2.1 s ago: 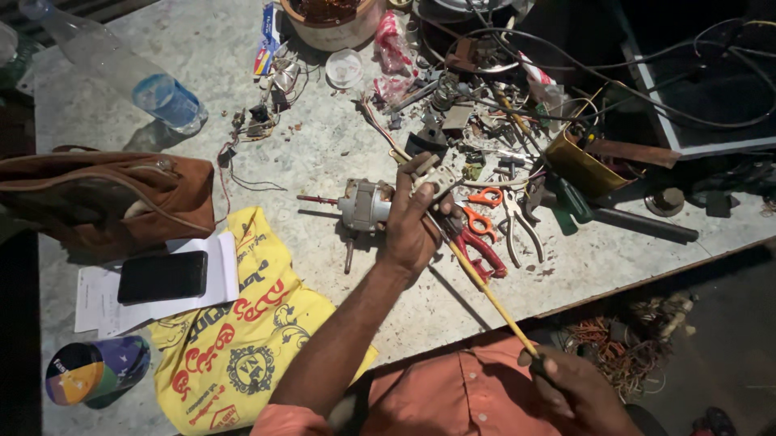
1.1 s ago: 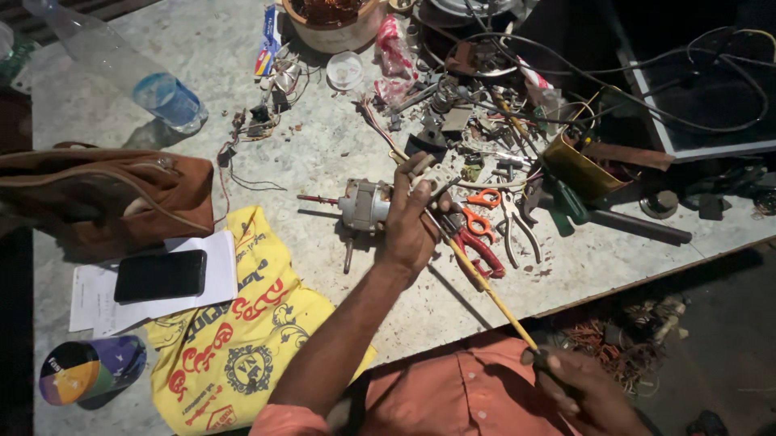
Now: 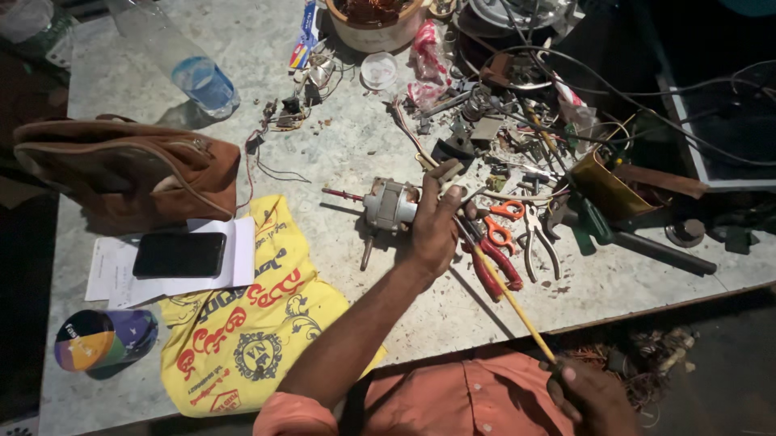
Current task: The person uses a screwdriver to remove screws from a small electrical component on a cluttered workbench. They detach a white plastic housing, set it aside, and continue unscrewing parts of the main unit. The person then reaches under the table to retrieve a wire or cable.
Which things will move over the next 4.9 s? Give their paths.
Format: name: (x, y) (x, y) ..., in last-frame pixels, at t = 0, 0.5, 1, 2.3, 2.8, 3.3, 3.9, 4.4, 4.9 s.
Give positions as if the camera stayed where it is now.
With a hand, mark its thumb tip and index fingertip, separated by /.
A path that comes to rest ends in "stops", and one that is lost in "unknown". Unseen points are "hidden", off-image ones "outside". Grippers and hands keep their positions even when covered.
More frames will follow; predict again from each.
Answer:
long yellow screwdriver with green handle: (519, 312) (532, 309) (546, 302) (578, 295) (591, 265) (600, 253) (593, 247) (591, 252) (576, 216)
white plastic gear housing: (452, 188) (453, 188) (457, 186) (461, 190) (480, 198) (485, 188) (472, 188) (477, 188) (524, 229)
small dark metal bracket: hidden hidden hidden (470, 216) (478, 219) (485, 222) (486, 209) (493, 210) hidden
left hand: (457, 187)/(456, 166) (452, 184)/(458, 166) (450, 199)/(457, 162) (471, 204)/(464, 161) (493, 208)/(474, 188) (492, 197)/(480, 180) (477, 193)/(474, 181) (479, 196)/(475, 182) (532, 240)/(519, 210)
right hand: (570, 367)/(549, 363) (563, 366)/(588, 347) (586, 364)/(597, 348) (613, 342)/(622, 328) (625, 311)/(636, 293) (627, 294)/(643, 277) (614, 288)/(620, 262) (603, 280)/(612, 264) (562, 242)/(556, 237)

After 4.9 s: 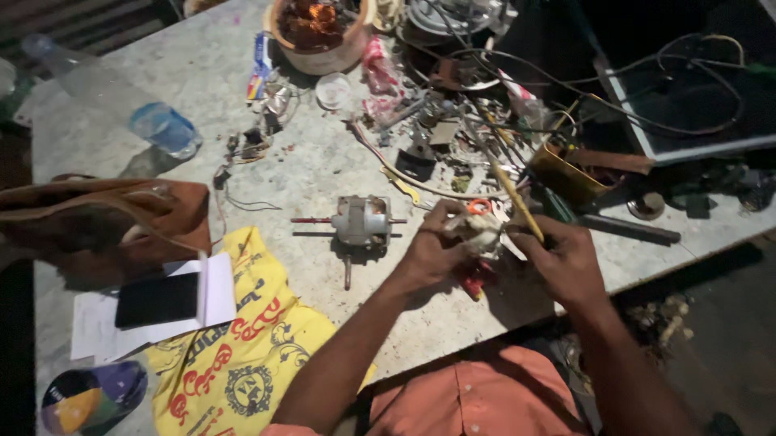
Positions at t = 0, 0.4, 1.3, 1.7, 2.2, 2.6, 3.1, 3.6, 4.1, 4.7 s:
long yellow screwdriver with green handle: (524, 211) (515, 206) (556, 253) (522, 275) (514, 280) (513, 279) (514, 280) (516, 294) (505, 302) (500, 290)
white plastic gear housing: (477, 230) (458, 216) (431, 189) (417, 195) (415, 196) (411, 197) (414, 194) (419, 193) (413, 196) (410, 196)
left hand: (484, 240)/(471, 211) (462, 226)/(452, 211) (422, 192)/(436, 181) (412, 193)/(431, 188) (412, 193)/(428, 184) (411, 193)/(430, 185) (417, 194)/(417, 181) (418, 195)/(407, 175) (411, 198)/(403, 183) (408, 200)/(403, 193)
right hand: (514, 237)/(510, 232) (500, 224)/(502, 226) (573, 328)/(561, 299) (569, 338)/(566, 307) (563, 342)/(558, 308) (562, 340)/(556, 307) (563, 339)/(557, 305) (568, 349)/(550, 332) (564, 352)/(537, 345) (555, 356)/(545, 323)

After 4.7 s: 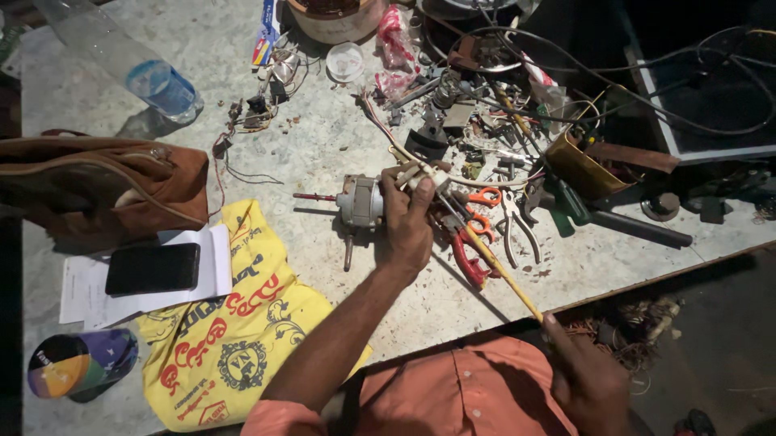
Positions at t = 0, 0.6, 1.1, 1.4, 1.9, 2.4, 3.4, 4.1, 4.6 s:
long yellow screwdriver with green handle: (509, 282) (505, 302) (507, 290) (505, 304) (514, 296) (504, 305) (503, 307) (499, 308) (504, 297)
right hand: (561, 353)/(554, 319) (553, 354)/(518, 349) (541, 349)/(546, 320) (566, 351)/(526, 345) (535, 359)/(540, 337) (553, 362)/(519, 352) (544, 364)/(514, 359) (549, 363)/(514, 368) (528, 354)/(539, 332)

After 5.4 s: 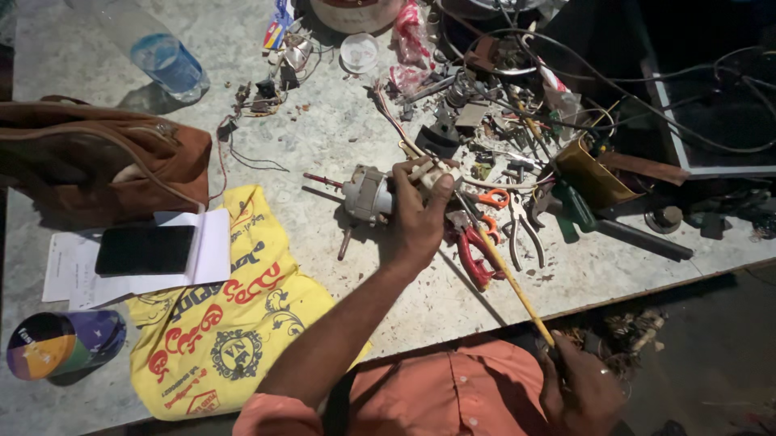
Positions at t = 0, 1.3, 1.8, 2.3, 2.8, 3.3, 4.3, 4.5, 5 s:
long yellow screwdriver with green handle: (520, 294) (549, 278) (562, 258) (575, 256) (570, 232) (571, 227) (583, 234) stops
white plastic gear housing: (435, 177) (451, 174) (462, 174) (467, 174) (462, 180) (477, 190) (487, 195) (504, 210) (482, 196)
small dark metal bracket: hidden hidden hidden (482, 196) hidden hidden (516, 197) (537, 213) (546, 220)
left hand: (444, 179)/(428, 164) (454, 187)/(440, 161) (475, 191)/(449, 143) (476, 188)/(456, 144) (476, 190)/(462, 159) (484, 202)/(482, 164) (480, 193)/(482, 193) (506, 205)/(498, 201) (475, 191)/(478, 189)
right hand: (545, 358)/(558, 340) (581, 322)/(587, 315) (592, 304)/(599, 287) (584, 290)/(607, 275) (582, 253)/(594, 244) (573, 239)/(586, 231) (546, 252)/(593, 217) (540, 235)/(564, 207) (565, 222)/(563, 210)

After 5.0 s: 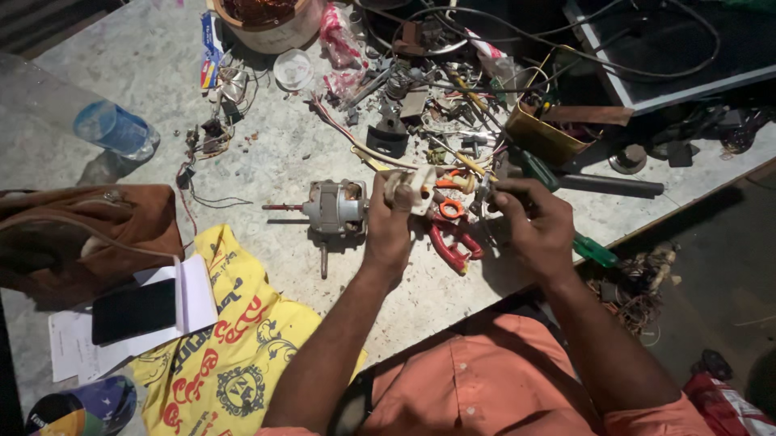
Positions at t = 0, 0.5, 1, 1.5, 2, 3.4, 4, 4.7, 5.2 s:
white plastic gear housing: (413, 190) (414, 187) (429, 194) (439, 194) (437, 194) (572, 31) outside hidden hidden
small dark metal bracket: (484, 197) (479, 204) (478, 203) (478, 210) (471, 207) (584, 85) (611, 21) (611, 34) hidden
left hand: (400, 188)/(411, 183) (381, 180)/(423, 172) (404, 185)/(424, 174) (437, 201)/(439, 168) (432, 207)/(432, 170) (425, 192)/(412, 167) (428, 195)/(414, 170) (432, 197)/(419, 171) (400, 197)/(376, 170)
right hand: (501, 195)/(498, 184) (501, 194)/(484, 202) (490, 208)/(494, 202) (495, 208)/(484, 212) (482, 215)/(481, 208) (618, 89)/(587, 100) (653, 19)/(644, 18) (642, 68)/(631, 38) (584, 247)/(588, 223)

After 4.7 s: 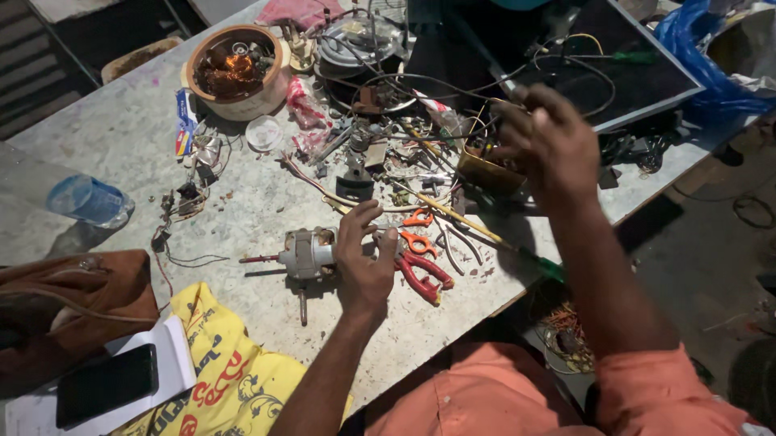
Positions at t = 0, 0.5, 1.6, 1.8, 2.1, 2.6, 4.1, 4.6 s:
long yellow screwdriver with green handle: (483, 230) (483, 230) (492, 235) (502, 233) (483, 273) (446, 301) (467, 280) (452, 246)
left hand: (391, 231)/(379, 210) (364, 234)/(340, 213) (352, 270)/(313, 230) (340, 274)/(301, 234) (333, 283)/(293, 240) (331, 292)/(287, 240) (320, 290)/(240, 253) (318, 309)/(288, 252)
right hand: (538, 115)/(529, 93) (525, 261)/(524, 240) (539, 265)/(549, 253) (537, 263)/(545, 250) (509, 302)/(495, 280) (486, 333)/(474, 309) (474, 325)/(471, 307) (468, 297)/(459, 279)

